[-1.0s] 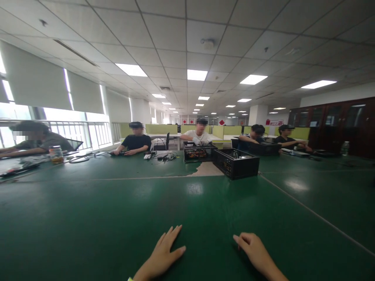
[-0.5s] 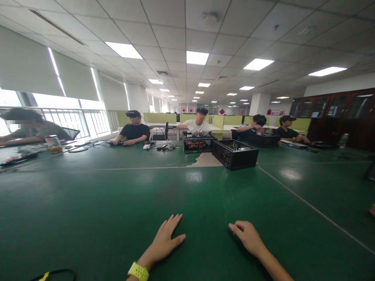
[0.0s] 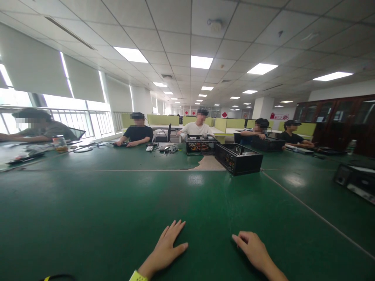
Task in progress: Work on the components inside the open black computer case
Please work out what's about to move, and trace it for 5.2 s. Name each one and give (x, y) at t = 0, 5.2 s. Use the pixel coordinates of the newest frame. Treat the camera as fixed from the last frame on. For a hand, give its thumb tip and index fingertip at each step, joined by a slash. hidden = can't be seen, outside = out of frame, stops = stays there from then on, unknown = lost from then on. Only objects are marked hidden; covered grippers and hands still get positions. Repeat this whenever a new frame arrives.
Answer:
left hand: (187, 245)/(184, 223) (35, 246)/(72, 236)

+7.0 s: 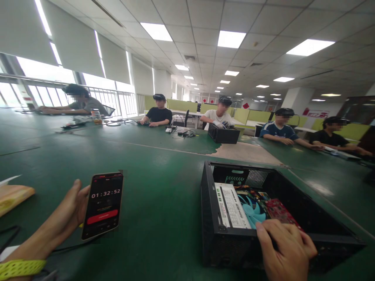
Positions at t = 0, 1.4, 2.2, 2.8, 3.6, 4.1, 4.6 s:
black computer case with teal fan: (264, 219) (244, 216) (244, 216) (244, 216) (237, 206) (237, 143) (237, 143)
black computer case with mesh panel and red card: hidden hidden hidden hidden hidden outside (284, 196)
left hand: (88, 179)/(109, 183) (242, 205)/(239, 203) (227, 208)/(227, 204) (226, 206)/(229, 200) unknown
right hand: (258, 227)/(259, 229) (250, 207)/(250, 210) unknown

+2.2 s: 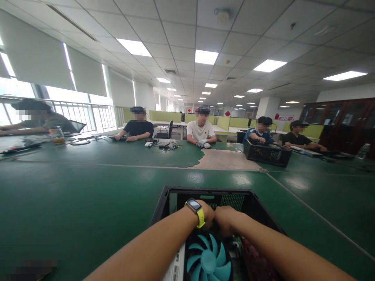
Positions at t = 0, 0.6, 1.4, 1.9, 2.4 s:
black computer case with teal fan: (214, 246) (214, 246) (210, 238) (210, 159) (210, 159)
black computer case with mesh panel and red card: hidden hidden hidden outside (257, 216)

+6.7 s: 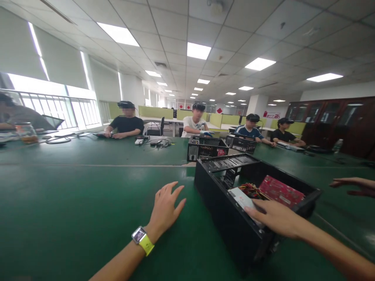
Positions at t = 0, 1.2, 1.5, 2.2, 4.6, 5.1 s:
large black computer case with drive bays: hidden (219, 241) (219, 241) (219, 241) hidden (204, 155)
left hand: (182, 198)/(184, 186) (204, 239)/(206, 231) (213, 237)/(209, 237) (208, 232)/(214, 231) unknown

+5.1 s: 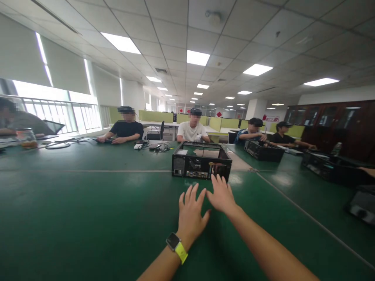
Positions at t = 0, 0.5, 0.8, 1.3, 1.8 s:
black computer case with dark round fan: (363, 205) (335, 207) (282, 218) (216, 263) (216, 254)
left hand: (203, 203)/(201, 185) (150, 222)/(147, 207) (143, 232)/(144, 217) (210, 216)/(208, 213) (208, 245)/(214, 256)
right hand: (208, 192)/(215, 175) (316, 209)/(327, 196) (280, 221)/(290, 215) outside (222, 230)/(220, 226)

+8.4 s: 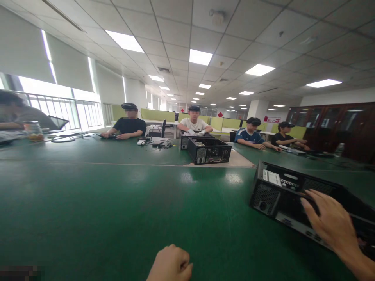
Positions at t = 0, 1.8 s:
black computer case with teal fan: (311, 207) (222, 243)
left hand: (188, 267)/(179, 274) (215, 214)/(216, 214)
right hand: (304, 202)/(303, 196) (229, 224)/(225, 217)

